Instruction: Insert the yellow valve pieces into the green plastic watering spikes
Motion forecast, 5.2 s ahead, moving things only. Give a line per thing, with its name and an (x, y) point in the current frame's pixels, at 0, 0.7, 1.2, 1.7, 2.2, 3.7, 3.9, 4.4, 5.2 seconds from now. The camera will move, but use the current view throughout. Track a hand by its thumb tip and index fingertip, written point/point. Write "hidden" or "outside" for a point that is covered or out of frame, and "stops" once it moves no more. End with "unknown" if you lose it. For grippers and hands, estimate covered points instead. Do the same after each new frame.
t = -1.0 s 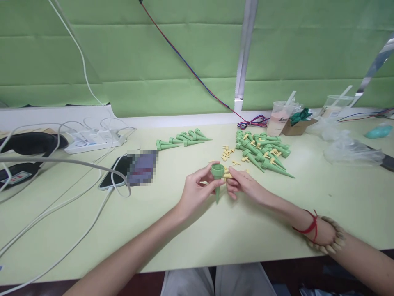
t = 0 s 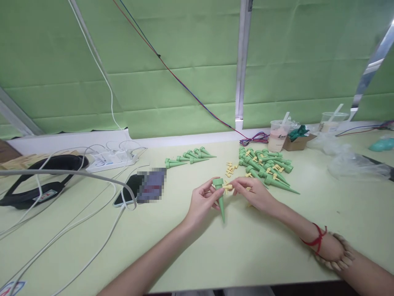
left hand: (225, 189)/(224, 181) (226, 190)/(225, 183) (228, 194)/(224, 178) (227, 191)/(230, 190) (227, 192)/(222, 177) (230, 196)/(225, 179) (228, 198)/(224, 178) (228, 193)/(223, 177) (229, 197)/(224, 179)
right hand: (231, 185)/(228, 191) (231, 189)/(230, 189) (231, 188)/(231, 195) (232, 193)/(233, 195) (230, 189)/(232, 200) (233, 192)/(236, 200) (231, 190)/(241, 203) (230, 193)/(233, 196) (231, 191)/(236, 201)

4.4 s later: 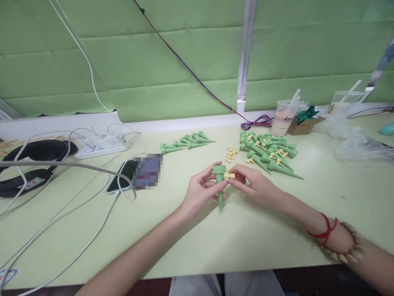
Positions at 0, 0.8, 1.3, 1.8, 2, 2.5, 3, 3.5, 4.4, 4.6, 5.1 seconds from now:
green plastic watering spike: (220, 181) (220, 183) (226, 178) (266, 147) (263, 149) (267, 145) hidden hidden hidden hidden hidden
yellow valve piece: (228, 176) (228, 178) (235, 177) (266, 144) (261, 147) (264, 144) hidden hidden hidden hidden hidden
green plastic watering spike: (195, 146) (195, 146) (195, 146) (195, 146) (195, 146) (190, 144) (201, 154) (210, 164) (217, 177) (220, 175) (221, 179)
left hand: (229, 181)/(222, 163) (230, 184)/(224, 166) (235, 197)/(229, 167) (203, 168)/(206, 163) (192, 159)/(193, 152) (188, 152)/(192, 145) (202, 156)/(201, 154) (213, 160)/(212, 162) (207, 165)/(215, 172) (209, 166)/(217, 171) (210, 160)/(216, 175)
right hand: (230, 180)/(233, 183) (231, 178)/(236, 188) (225, 179)/(223, 176) (261, 149)/(264, 150) (258, 151)/(261, 152) (264, 148)/(266, 139) (244, 159)/(239, 154) (251, 155)/(248, 158) (236, 170)/(234, 171) (239, 168)/(236, 168) (229, 172)/(229, 166)

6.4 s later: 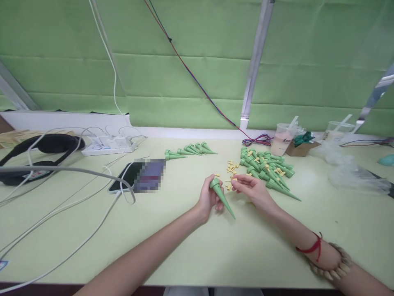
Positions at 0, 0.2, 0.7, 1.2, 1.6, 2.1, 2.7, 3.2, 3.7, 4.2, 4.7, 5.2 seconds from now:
green plastic watering spike: (220, 194) (220, 193) (222, 195) (219, 196) (220, 197) (220, 197) (220, 197) (220, 200) (219, 201) (217, 208) (215, 197) (217, 206)
yellow valve piece: (233, 180) (230, 185) (230, 179) (229, 184) (229, 185) (229, 184) (225, 189) (225, 191) (226, 195) (225, 199) (226, 204) (223, 196)
left hand: (214, 175)/(221, 188) (214, 172)/(220, 187) (218, 172)/(223, 190) (213, 171)/(221, 192) (215, 174)/(222, 195) (215, 174)/(221, 195) (217, 173)/(221, 194) (217, 176)/(221, 197) (221, 182)/(217, 199) (215, 181)/(218, 202) (223, 189)/(216, 202) (215, 180)/(217, 201)
right hand: (232, 182)/(230, 179) (233, 180)/(232, 183) (232, 181)/(234, 181) (231, 185)/(231, 186) (231, 185)/(230, 184) (232, 184)/(229, 182) (230, 191)/(227, 189) (229, 192)/(228, 190) (226, 196)/(228, 198) (230, 200)/(232, 208) (225, 197)/(234, 213) (229, 198)/(224, 200)

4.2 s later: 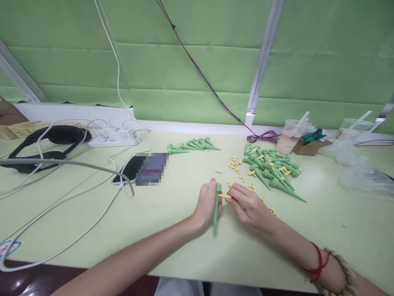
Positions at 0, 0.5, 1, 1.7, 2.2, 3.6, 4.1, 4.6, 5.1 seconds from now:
green plastic watering spike: (217, 205) (215, 194) (216, 203) (219, 196) (217, 206) (222, 207) (222, 207) (220, 205) (215, 195)
yellow valve piece: (225, 197) (226, 202) (223, 193) (225, 203) (225, 196) (226, 199) (225, 198) (225, 200) (220, 188)
left hand: (215, 178)/(218, 199) (223, 187)/(216, 199) (216, 176)/(217, 198) (223, 189)/(216, 205) (216, 178)/(220, 203) (221, 178)/(223, 203) (221, 179)/(224, 205) (220, 181)/(220, 202) (210, 173)/(214, 190)
right hand: (230, 197)/(231, 206) (225, 195)/(234, 211) (229, 195)/(224, 197) (224, 206)/(236, 215) (226, 198)/(227, 202) (229, 197)/(230, 209) (226, 195)/(230, 210) (227, 193)/(232, 216) (249, 166)/(245, 172)

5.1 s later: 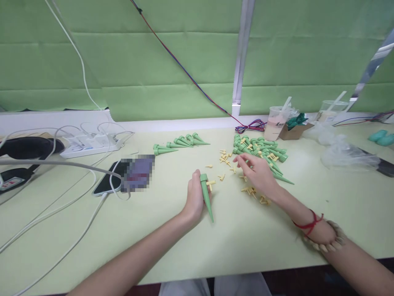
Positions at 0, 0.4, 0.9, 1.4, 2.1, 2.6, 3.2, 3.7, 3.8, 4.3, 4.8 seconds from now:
small yellow valve screw: hidden hidden (227, 168) (228, 170) (228, 181) (224, 172) (224, 171) (221, 177) (219, 181) stops
right hand: (237, 159)/(234, 164) (231, 172)/(228, 165) (228, 173)/(225, 174) (231, 168)/(226, 168) (228, 186)/(228, 184) (223, 176)/(219, 174) (225, 173)/(222, 168) (224, 179)/(221, 174) (222, 183)/(219, 176) (219, 190)/(218, 183) (221, 179)/(219, 193)

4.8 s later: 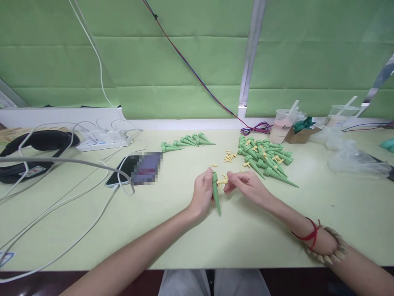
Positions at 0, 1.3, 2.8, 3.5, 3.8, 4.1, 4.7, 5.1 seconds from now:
left hand: (211, 166)/(213, 186) (211, 167)/(214, 188) (215, 166)/(217, 184) (217, 172)/(213, 187) (216, 171)/(213, 187) (218, 171)/(216, 188) (214, 167)/(216, 184) (216, 172)/(214, 188)
right hand: (226, 176)/(224, 190) (224, 185)/(224, 185) (226, 176)/(227, 186) (222, 183)/(232, 196) (224, 177)/(231, 194) (224, 180)/(234, 193) (228, 181)/(227, 188) (225, 182)/(233, 194)

